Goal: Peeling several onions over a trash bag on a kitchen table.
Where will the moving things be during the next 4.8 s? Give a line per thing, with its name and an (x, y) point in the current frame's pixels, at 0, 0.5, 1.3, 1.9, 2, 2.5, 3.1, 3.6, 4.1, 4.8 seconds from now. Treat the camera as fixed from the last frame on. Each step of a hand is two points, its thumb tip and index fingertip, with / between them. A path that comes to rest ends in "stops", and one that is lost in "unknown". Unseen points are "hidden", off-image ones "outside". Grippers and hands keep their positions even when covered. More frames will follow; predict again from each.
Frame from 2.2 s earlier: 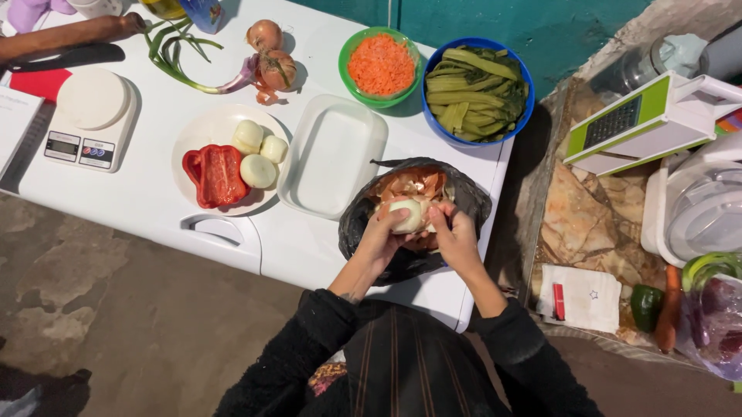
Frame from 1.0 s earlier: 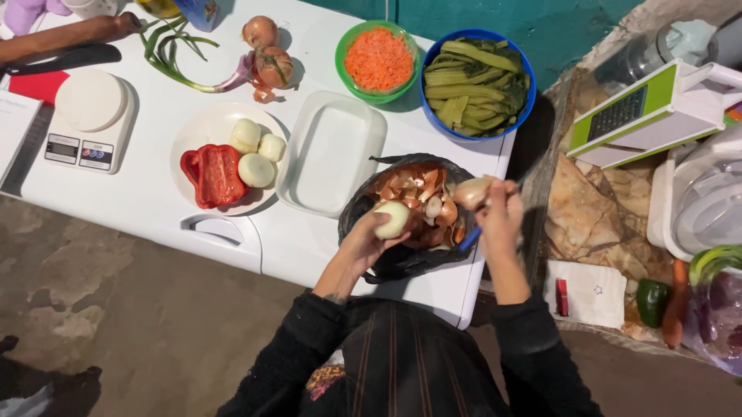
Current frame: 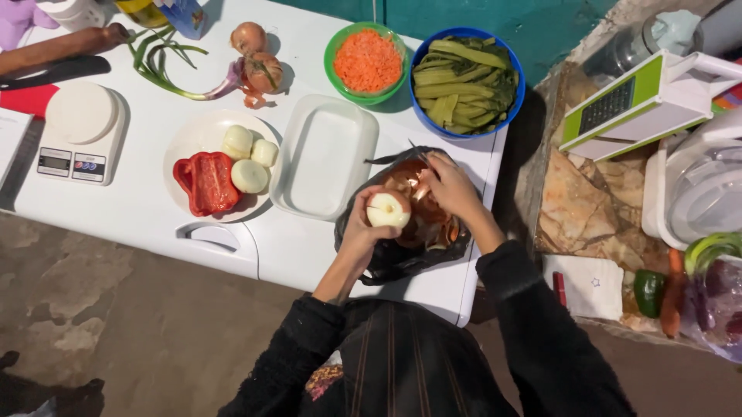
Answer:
blue-handled knife: (422, 160) (425, 197) (435, 212) (423, 218) (426, 223) (422, 218) (423, 214) (424, 210) (417, 218) (428, 211)
left hand: (397, 232)/(382, 188) (402, 213)/(392, 192) (403, 206)/(391, 200) (403, 212)/(396, 203) (403, 212)/(395, 202) (398, 209)/(392, 207) (403, 220)/(397, 201) (388, 203)/(398, 201) (389, 207)/(398, 204) (407, 208)/(396, 203)
right hand: (424, 168)/(425, 156) (418, 208)/(411, 191) (413, 227)/(421, 193) (413, 223)/(418, 195) (418, 221)/(419, 199) (414, 219)/(413, 200) (428, 199)/(426, 193) (406, 221)/(406, 194) (402, 220)/(403, 196) (421, 213)/(415, 198)

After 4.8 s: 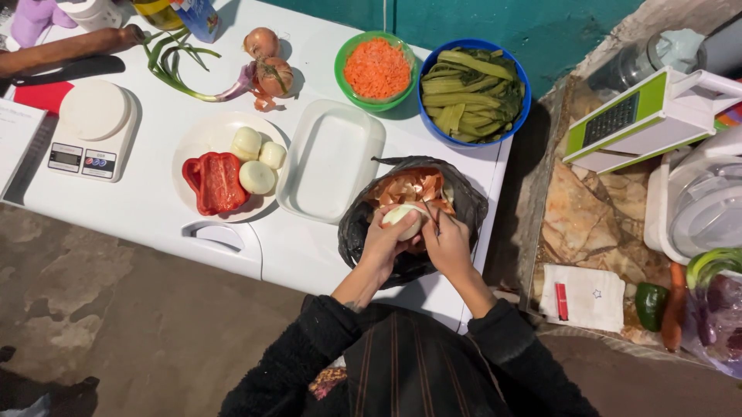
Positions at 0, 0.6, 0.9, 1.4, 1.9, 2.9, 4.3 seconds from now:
blue-handled knife: (432, 217) (435, 200) (428, 213) (423, 214) (415, 212) (416, 209) (417, 205)
left hand: (411, 212)/(401, 207) (410, 234)/(388, 202) (409, 225)/(390, 191) (419, 231)/(404, 199) (410, 223)/(400, 202) (416, 217)/(393, 199) (400, 209)/(408, 210)
right hand: (426, 218)/(420, 203) (432, 209)/(438, 183) (414, 210)/(414, 193) (416, 222)/(417, 198) (412, 219)/(418, 206) (421, 218)/(419, 198) (414, 216)/(421, 207)

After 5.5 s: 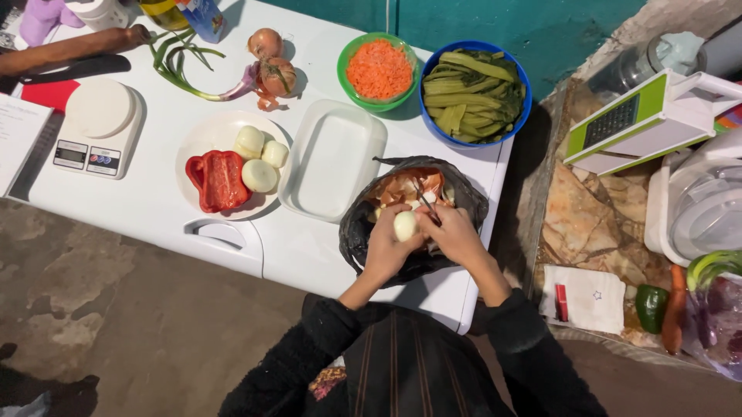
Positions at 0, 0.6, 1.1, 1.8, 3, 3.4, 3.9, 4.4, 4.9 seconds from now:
pale peeled onion: (405, 226) (411, 225) (406, 218) (407, 229) (396, 218) (404, 222) (410, 222) (403, 210) (405, 217)
blue-handled knife: (428, 206) (447, 227) (459, 239) (416, 206) (432, 211) (418, 207) (422, 208) (426, 199) (420, 210)
left hand: (423, 236)/(409, 206) (426, 230)/(414, 207) (409, 217)/(410, 197) (401, 210)/(409, 208) (390, 206)/(399, 198) (395, 200)/(406, 200) (402, 200)/(411, 198) (391, 191)/(403, 188) (392, 198)/(400, 197)
right hand: (420, 215)/(421, 211) (429, 217)/(424, 215) (446, 202)/(435, 204) (406, 257)/(416, 205) (414, 227)/(416, 200) (395, 254)/(414, 201) (400, 243)/(420, 207) (396, 233)/(417, 201) (402, 238)/(418, 203)

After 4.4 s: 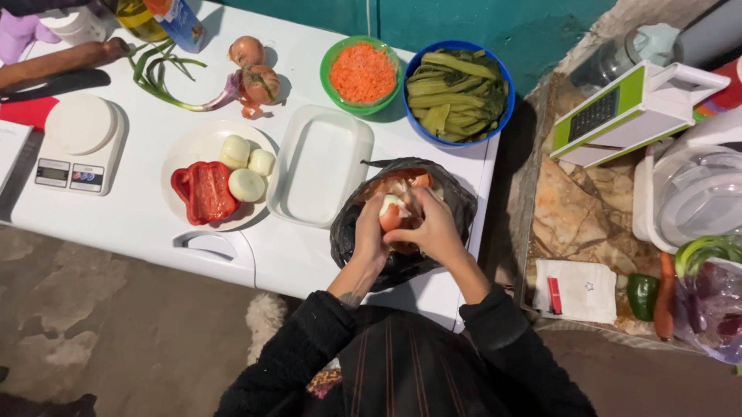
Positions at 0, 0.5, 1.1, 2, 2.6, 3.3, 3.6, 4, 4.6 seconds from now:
pale peeled onion: (392, 214) (395, 221) (396, 221) (377, 209) (377, 208) (385, 213) (388, 211) (367, 208) (365, 211)
blue-handled knife: (414, 202) (408, 213) (409, 215) (417, 198) (422, 188) (409, 196) (403, 202) (413, 209) (426, 190)
left hand: (380, 195)/(392, 192) (382, 203)/(390, 201) (385, 201)/(393, 200) (352, 192)/(381, 191) (375, 199)/(371, 187) (381, 199)/(385, 195) (373, 198)/(379, 193) (351, 192)/(372, 189) (346, 191)/(379, 195)
right hand: (386, 237)/(405, 205) (392, 241)/(407, 206) (391, 243)/(405, 213) (400, 248)/(419, 246) (397, 223)/(406, 182) (388, 240)/(406, 207) (383, 229)/(391, 199) (389, 248)/(400, 222) (408, 220)/(430, 188)

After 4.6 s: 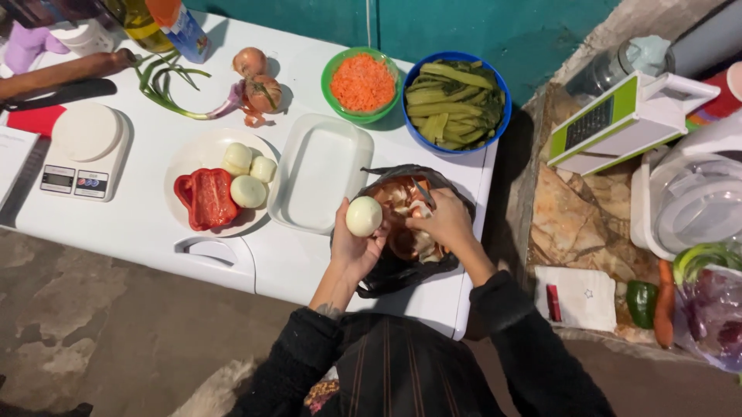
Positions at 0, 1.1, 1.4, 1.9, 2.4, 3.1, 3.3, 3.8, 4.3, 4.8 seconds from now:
pale peeled onion: (364, 215) (395, 214) (398, 220) (397, 215) (380, 217) (256, 206) (212, 196) (197, 215) stops
large brown onion: (263, 94) (263, 94) (263, 94) (263, 94) (263, 94) (263, 94) (263, 94) (263, 94) (239, 127) (218, 87)
blue-handled knife: (424, 195) (439, 239) (438, 230) (424, 198) (431, 214) (460, 255) (455, 261) (453, 250) (446, 244) (483, 226)
purple spring onion with green stalks: (195, 115) (195, 115) (195, 115) (195, 115) (195, 115) (195, 115) (195, 115) (162, 174) (178, 177) (178, 177)
left hand: (345, 196)/(378, 200) (400, 225)/(387, 195) (411, 241)/(390, 203) (408, 231)/(393, 200) (362, 208)/(406, 213) (290, 214)/(276, 206) (234, 190)/(218, 197) (230, 161)/(209, 157) (253, 153)/(243, 140) (198, 109)/(213, 107)
right hand: (407, 224)/(429, 193) (411, 210)/(412, 207) (431, 223)/(428, 209) (430, 205)/(425, 209) (425, 226)/(434, 208) (443, 262)/(445, 262) (438, 267)/(440, 267) (439, 263)/(440, 262) (435, 259)/(437, 257) (458, 235)/(467, 234)

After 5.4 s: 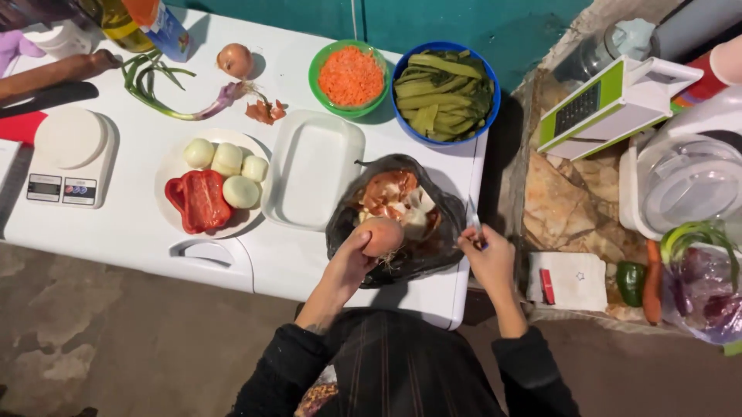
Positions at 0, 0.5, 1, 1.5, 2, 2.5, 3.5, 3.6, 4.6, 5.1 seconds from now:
large brown onion: (379, 236) (364, 232) (377, 229) (413, 234) (413, 229) (431, 233) (429, 237) (430, 237) (418, 236) (412, 227)
blue-handled knife: (475, 226) (412, 265) (433, 220) (454, 234) (461, 239) (443, 240) (439, 229) (439, 229) (431, 237) (445, 230)
black plastic trash bag: (398, 218) (421, 230) stops
left hand: (364, 234)/(376, 221) (354, 217)/(367, 212) (386, 233)/(373, 205) (413, 225)/(407, 211) (431, 252)/(408, 198) (434, 252)/(421, 204) (432, 237)/(422, 209) (434, 233)/(425, 210) (430, 256)/(410, 210) (428, 246)/(404, 203)
right hand: (469, 237)/(476, 234) (417, 277)/(416, 272) (433, 237)/(426, 226) (425, 256)/(438, 229) (456, 252)/(464, 225) (438, 268)/(446, 260) (441, 259)/(449, 249) (441, 258)/(449, 249) (446, 267)/(455, 232) (445, 240)/(449, 226)

